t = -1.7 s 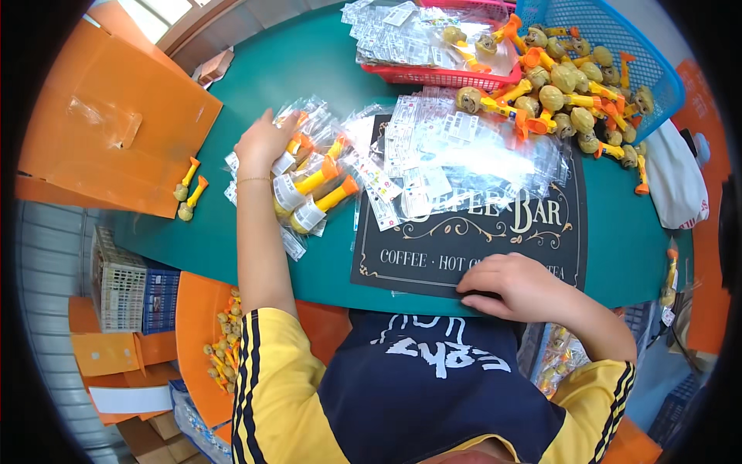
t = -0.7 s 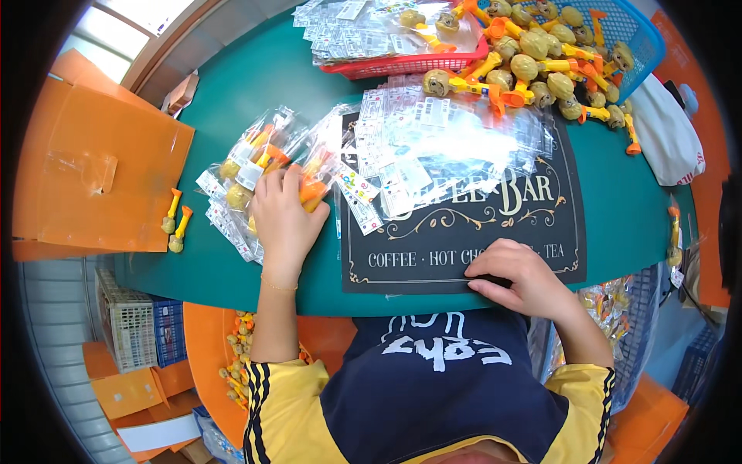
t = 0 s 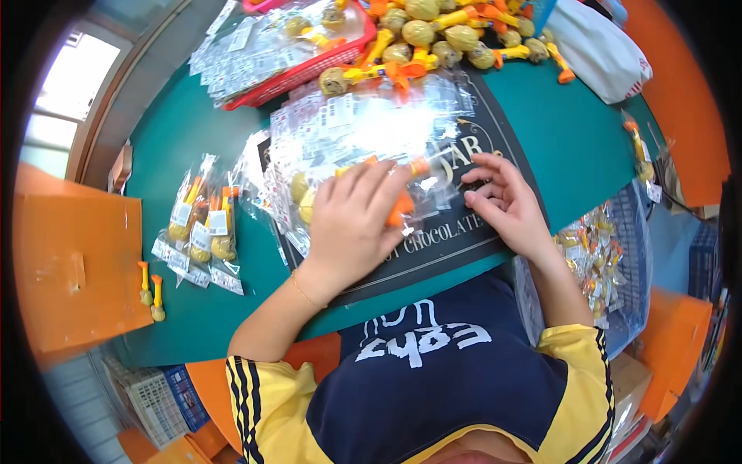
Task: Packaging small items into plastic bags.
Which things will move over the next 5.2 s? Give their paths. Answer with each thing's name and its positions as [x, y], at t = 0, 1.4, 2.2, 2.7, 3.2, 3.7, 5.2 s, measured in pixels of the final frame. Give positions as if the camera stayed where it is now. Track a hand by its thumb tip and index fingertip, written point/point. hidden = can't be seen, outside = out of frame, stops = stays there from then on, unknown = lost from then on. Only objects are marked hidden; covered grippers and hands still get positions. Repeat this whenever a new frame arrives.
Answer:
bagged yellow and orange toy: [392, 211] [391, 265] [394, 273] [391, 268] [388, 271] [371, 287] [380, 289]
left hand: [395, 220]/[403, 171] [405, 271]/[406, 221] [376, 238]/[366, 230] [372, 258]/[358, 238] [406, 290]/[396, 231] [420, 238]/[418, 237] [429, 223]/[435, 219]
right hand: [469, 200]/[470, 163] [474, 244]/[462, 239] [459, 270]/[437, 245] [442, 260]/[431, 233] [435, 268]/[434, 253] [433, 274]/[423, 265] [446, 222]/[445, 213]

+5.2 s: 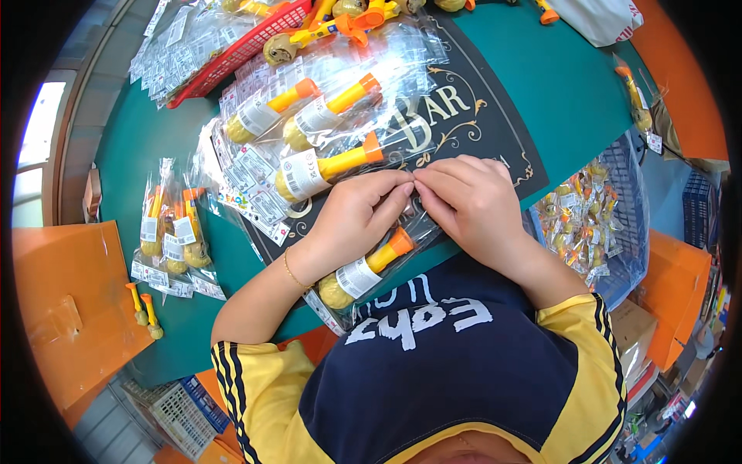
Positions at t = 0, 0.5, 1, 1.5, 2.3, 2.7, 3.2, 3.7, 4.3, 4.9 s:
bagged yellow and orange toy: [366, 268] [377, 258] [379, 246] [378, 253] [379, 253] [383, 245] [385, 245] [385, 242] stops
left hand: [407, 192]/[414, 185] [390, 174]/[399, 170] [385, 153]/[400, 152] [396, 173]/[405, 167] [387, 165]/[399, 158] [395, 166]/[404, 164] [401, 174]/[399, 170] [387, 165]/[381, 167] [394, 169]/[403, 156] [381, 160]/[377, 162]
right hand: [426, 189]/[425, 178] [561, 175]/[560, 172] [508, 255]/[512, 251] [412, 235]/[412, 228] [415, 227]/[424, 225] [431, 208]/[432, 212] [440, 190]/[439, 188] [443, 194]/[446, 192] [448, 185]/[448, 181] [451, 205]/[431, 196]

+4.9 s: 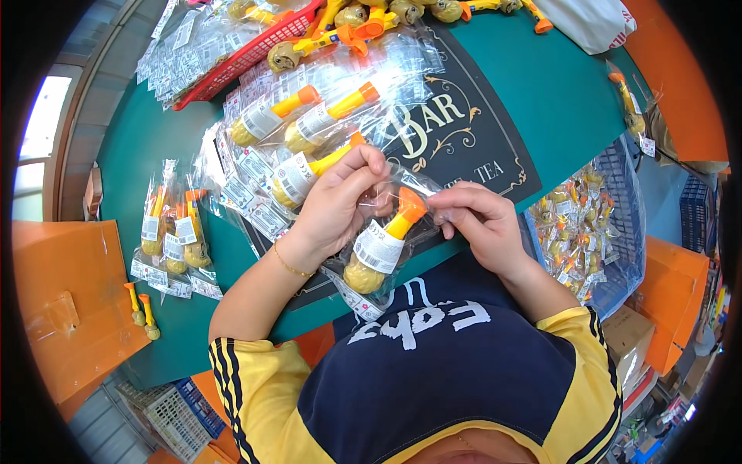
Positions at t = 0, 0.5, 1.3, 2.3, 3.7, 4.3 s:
bagged yellow and orange toy: [385, 241] [384, 243] [430, 245] hidden hidden hidden
bagged yellow and orange toy: [310, 172] [310, 172] [310, 172] [391, 257] stops
left hand: [379, 165]/[375, 167] [371, 154]/[380, 165] [391, 192]/[387, 164] [394, 228]/[382, 221] [387, 168]/[391, 164] [387, 175]/[389, 171]
right hand: [447, 209]/[428, 200] [454, 236]/[435, 222] [465, 234]/[457, 172] [487, 231]/[483, 214] [405, 171]/[403, 159] [409, 168]/[408, 160]

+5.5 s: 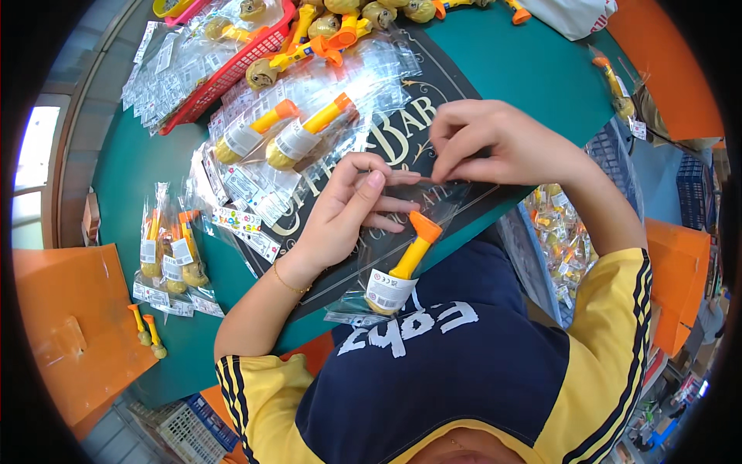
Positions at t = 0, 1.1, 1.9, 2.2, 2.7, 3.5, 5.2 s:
bagged yellow and orange toy: [402, 266] [386, 263] [367, 265] [363, 264] [370, 260] [381, 256] [392, 250]
left hand: [374, 173]/[387, 166] [367, 170]/[379, 164] [378, 176]/[381, 166] [372, 170]/[376, 164] [357, 167]/[361, 164] [358, 175]/[368, 176] [366, 177]/[380, 164]
right hand: [459, 182]/[449, 178] [429, 189]/[413, 185] [406, 216]/[399, 205] [400, 212]/[407, 202] [437, 204]/[434, 189] [425, 208]/[425, 179] [429, 191]/[431, 194]

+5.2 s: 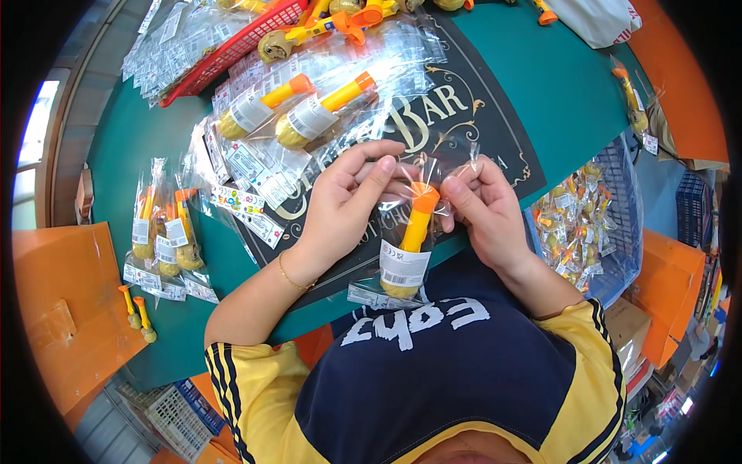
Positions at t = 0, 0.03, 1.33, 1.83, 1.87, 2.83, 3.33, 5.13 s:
bagged yellow and orange toy: [409, 241] [409, 241] [413, 240] [426, 234] [428, 231] [546, 88] stops
bagged yellow and orange toy: [322, 110] [322, 110] [322, 110] [322, 110] [322, 110] [391, 217] [367, 245] [370, 259]
left hand: [386, 162]/[400, 150] [386, 162]/[400, 150] [375, 161]/[380, 167] [387, 172]/[387, 158] [385, 172]/[386, 157] [410, 244]/[393, 172] [407, 184]/[397, 187] [394, 178]/[398, 172]
right hand: [450, 183]/[451, 186] [449, 182]/[452, 186] [468, 193]/[457, 206] [469, 204]/[471, 201] [472, 197]/[474, 195] [457, 188]/[446, 178] [433, 226]/[415, 209] [434, 158]/[434, 149]

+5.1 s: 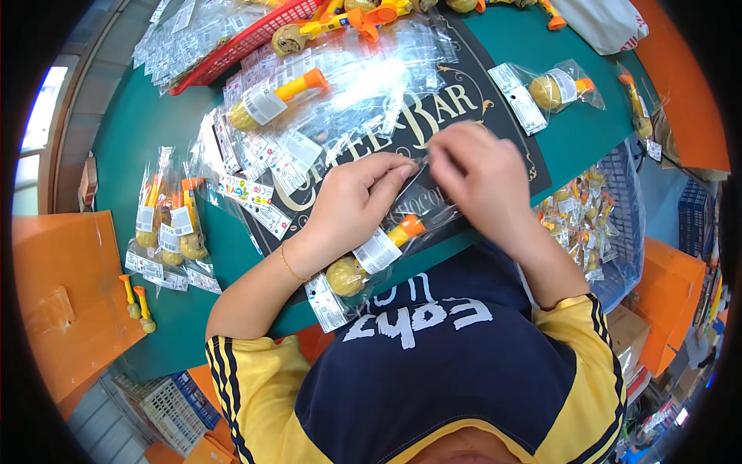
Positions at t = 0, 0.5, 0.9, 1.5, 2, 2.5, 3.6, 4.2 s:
bagged yellow and orange toy: [376, 253] [385, 236] [390, 243] [395, 241] [395, 240] [398, 234] [387, 227] [391, 226]
left hand: [402, 173]/[406, 168] [380, 143]/[389, 146] [379, 148]/[390, 148] [402, 169]/[406, 168] [392, 160]/[399, 156] [387, 160]/[396, 158] [392, 173]/[400, 128] [392, 173]/[397, 124]
right hand: [442, 155]/[443, 146] [551, 249]/[549, 240] [453, 216]/[449, 218] [443, 214]/[448, 214] [452, 190]/[454, 184] [460, 196]/[455, 191] [505, 274]/[500, 268] [464, 214]/[472, 204]

